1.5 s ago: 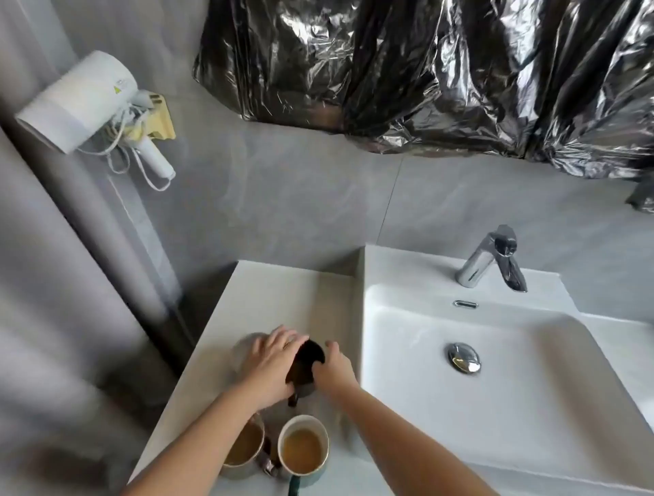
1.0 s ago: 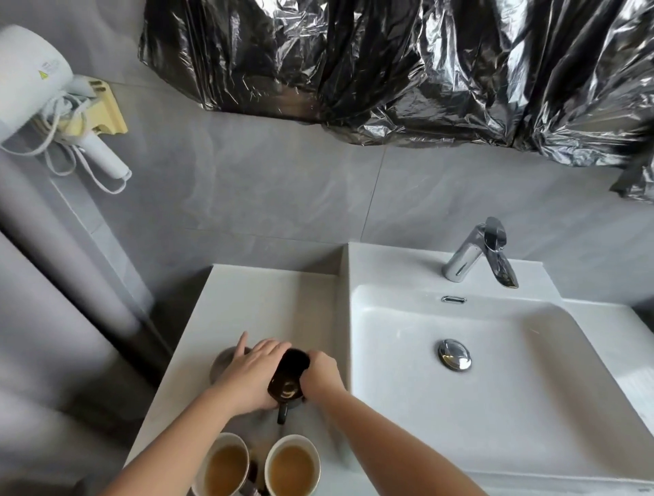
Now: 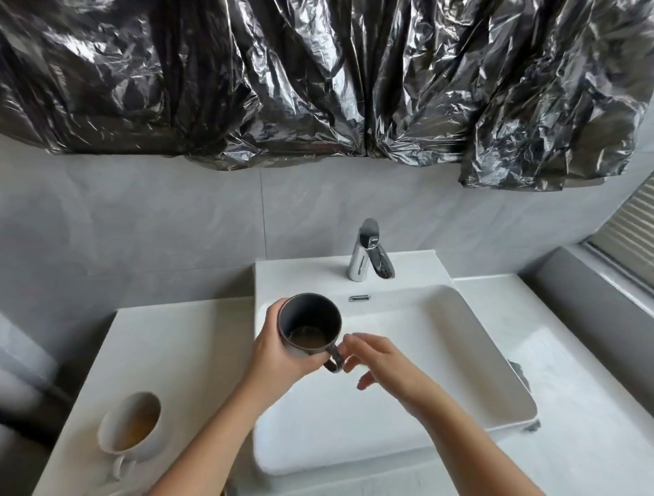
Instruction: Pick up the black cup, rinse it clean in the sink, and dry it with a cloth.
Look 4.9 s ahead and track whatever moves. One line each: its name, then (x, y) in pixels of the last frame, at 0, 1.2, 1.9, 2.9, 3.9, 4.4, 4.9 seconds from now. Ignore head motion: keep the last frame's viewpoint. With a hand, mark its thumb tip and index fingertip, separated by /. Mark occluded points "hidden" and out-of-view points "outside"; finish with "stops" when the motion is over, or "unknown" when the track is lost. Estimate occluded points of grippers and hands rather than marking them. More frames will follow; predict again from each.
black mug: (310, 326) (391, 298) (388, 300) (382, 310) (375, 314) (375, 314) (385, 309)
chrome faucet lever: (369, 233) (372, 230) (376, 229) (370, 228) (371, 229) (379, 224) (377, 223)
left hand: (331, 360)/(302, 302) (361, 260)/(373, 238) (379, 231)/(375, 231) (371, 332)/(380, 329) (343, 357)/(357, 350) (344, 358)/(357, 349) (366, 356)/(373, 345)
right hand: (344, 339)/(338, 363) (403, 312)/(417, 325) (397, 315)/(414, 326) (392, 326)/(420, 323) (382, 229)/(366, 227) (385, 225)/(372, 221) (400, 314)/(395, 307)

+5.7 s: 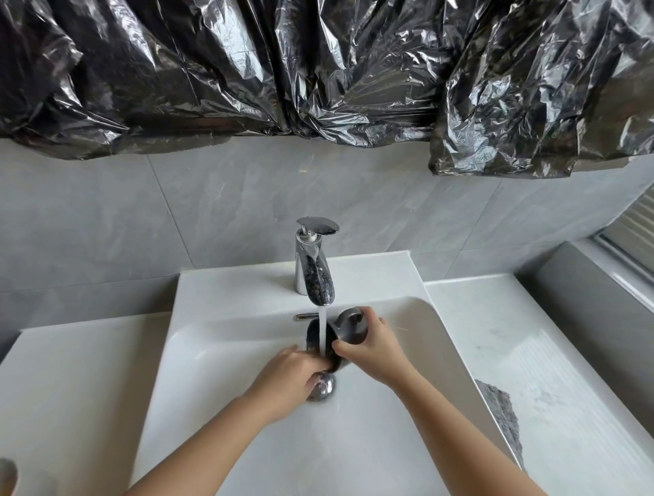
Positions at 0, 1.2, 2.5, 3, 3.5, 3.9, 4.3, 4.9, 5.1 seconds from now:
black mug: (335, 340) (330, 343) (322, 344) (321, 341) (320, 339) (323, 350) (329, 346) (328, 340) (322, 349)
left hand: (313, 373)/(334, 367) (289, 383)/(304, 391) (283, 385)/(296, 380) (283, 389)/(299, 379) (303, 398)/(316, 377) (337, 394)/(333, 377) (286, 409)/(306, 395) (294, 396)/(313, 389) (280, 384)/(291, 383)
right hand: (336, 344)/(346, 317) (342, 339)/(339, 321) (334, 343)/(329, 326) (330, 336)/(326, 324) (328, 331)/(328, 316) (334, 346)/(326, 332) (337, 349)/(334, 335) (337, 342)/(333, 328) (334, 346)/(323, 331)

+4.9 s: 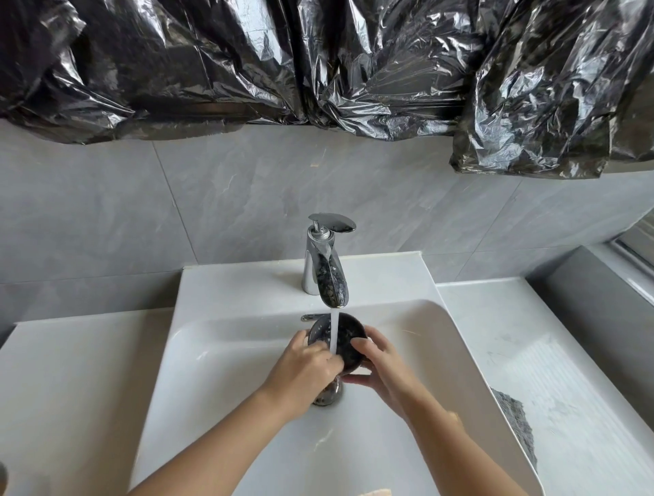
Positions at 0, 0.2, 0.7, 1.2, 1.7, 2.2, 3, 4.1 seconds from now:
black mug: (337, 343) (331, 352) (339, 345) (334, 359) (333, 358) (336, 360) (331, 352) (326, 351)
left hand: (301, 401)/(321, 394) (287, 387)/(298, 387) (312, 375)/(319, 379) (294, 396)/(332, 378) (288, 383)/(308, 379) (294, 383)/(315, 380) (339, 398)/(347, 372) (299, 391)/(325, 377)
right hand: (348, 346)/(343, 330) (345, 350)/(332, 334) (347, 341)/(339, 341) (341, 347)/(333, 336) (345, 347)/(331, 337) (344, 348)/(336, 341) (344, 345)/(334, 336) (338, 348)/(332, 334)

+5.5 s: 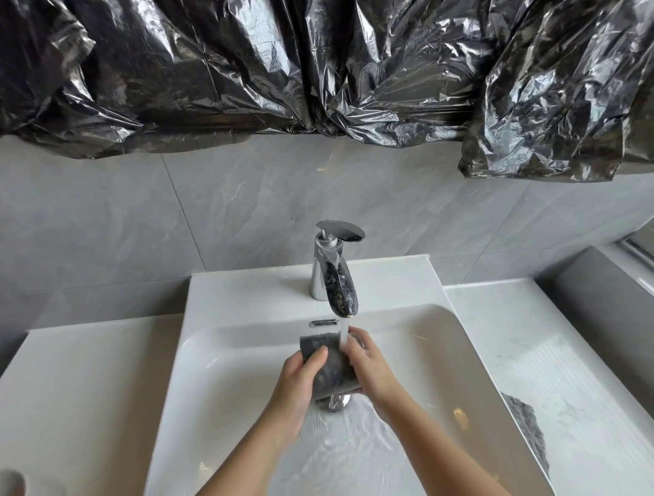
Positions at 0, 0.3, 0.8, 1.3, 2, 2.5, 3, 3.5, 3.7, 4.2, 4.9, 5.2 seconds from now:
black mug: (331, 365) (332, 360) (340, 356) (345, 360) (339, 377) (335, 378) (333, 371) (338, 372) (337, 378) (326, 362) (328, 373) (333, 366)
left hand: (326, 350)/(340, 350) (322, 332)/(339, 336) (339, 338)/(350, 343) (335, 332)/(359, 342) (330, 344)/(350, 355) (328, 353)/(331, 369) (321, 349)/(333, 359) (335, 357)/(353, 354) (318, 340)/(349, 354) (305, 350)/(328, 348) (307, 346)/(324, 354) (317, 340)/(334, 345)
right hand: (338, 332)/(333, 331) (341, 335)/(339, 321) (345, 329)/(342, 326) (353, 328)/(342, 340) (355, 356)/(338, 354) (341, 346)/(330, 350) (340, 340)/(329, 329) (349, 355)/(337, 350) (345, 363)/(332, 356) (344, 330)/(333, 329) (349, 330)/(338, 341) (352, 339)/(333, 342)

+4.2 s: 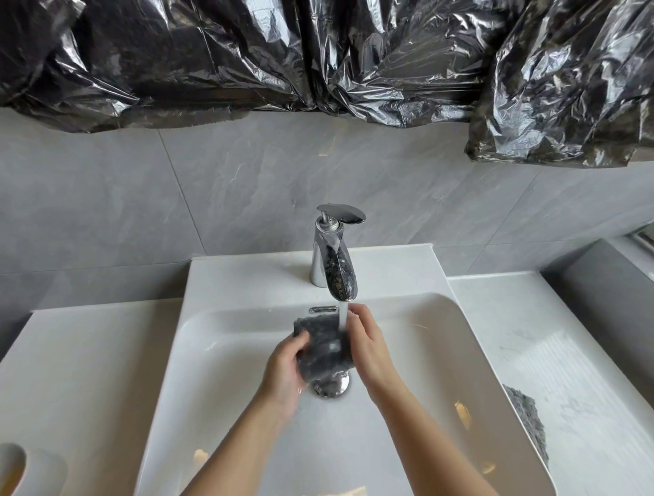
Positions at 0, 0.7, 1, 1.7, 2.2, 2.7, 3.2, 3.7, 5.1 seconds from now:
black mug: (324, 347) (326, 358) (331, 351) (351, 347) (349, 343) (354, 347) (350, 350) (349, 342) (350, 340)
left hand: (303, 335)/(326, 333) (306, 331)/(323, 339) (316, 324)/(333, 330) (346, 316)/(353, 337) (361, 348)/(360, 351) (363, 351)/(373, 346) (352, 383)/(358, 376) (356, 355)/(353, 358) (351, 353)/(340, 341)
right hand: (343, 315)/(332, 314) (348, 316)/(337, 326) (351, 325)/(331, 328) (361, 323)/(351, 322) (363, 322)/(346, 333) (371, 322)/(356, 327) (369, 322)/(351, 331) (369, 324)/(350, 323) (372, 321)/(353, 320)

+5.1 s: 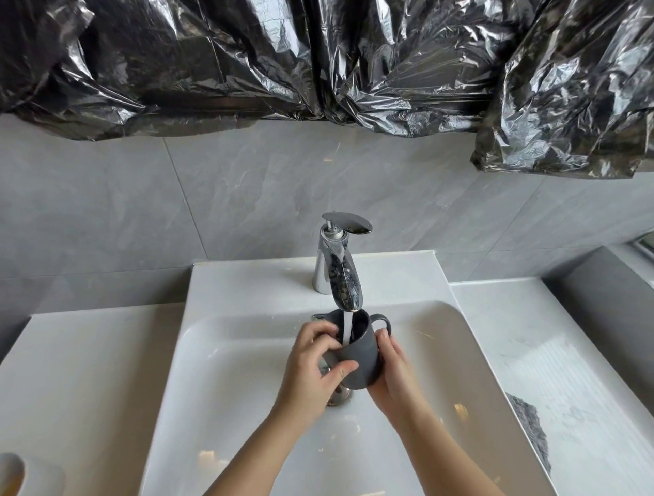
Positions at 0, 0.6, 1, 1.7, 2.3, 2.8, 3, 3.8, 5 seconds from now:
black mug: (354, 349) (339, 351) (344, 354) (346, 350) (347, 357) (341, 364) (344, 364) (341, 383) (409, 398)
gray cloth: (528, 425) (528, 425) (528, 425) (528, 425) (528, 425) (528, 425) (528, 425) (528, 425) (509, 419)
left hand: (355, 363)/(344, 351) (341, 350)/(332, 320) (326, 330)/(346, 314) (339, 371)/(337, 362) (352, 361)/(343, 329) (338, 331)/(352, 364) (345, 333)/(358, 355) (334, 350)/(353, 376) (404, 381)/(409, 380)
right hand: (376, 330)/(356, 328) (376, 341)/(373, 355) (374, 339)/(383, 369) (372, 331)/(390, 359) (373, 337)/(360, 346) (384, 317)/(392, 286) (383, 271)/(373, 211) (363, 371)/(347, 364) (501, 432)/(495, 404)

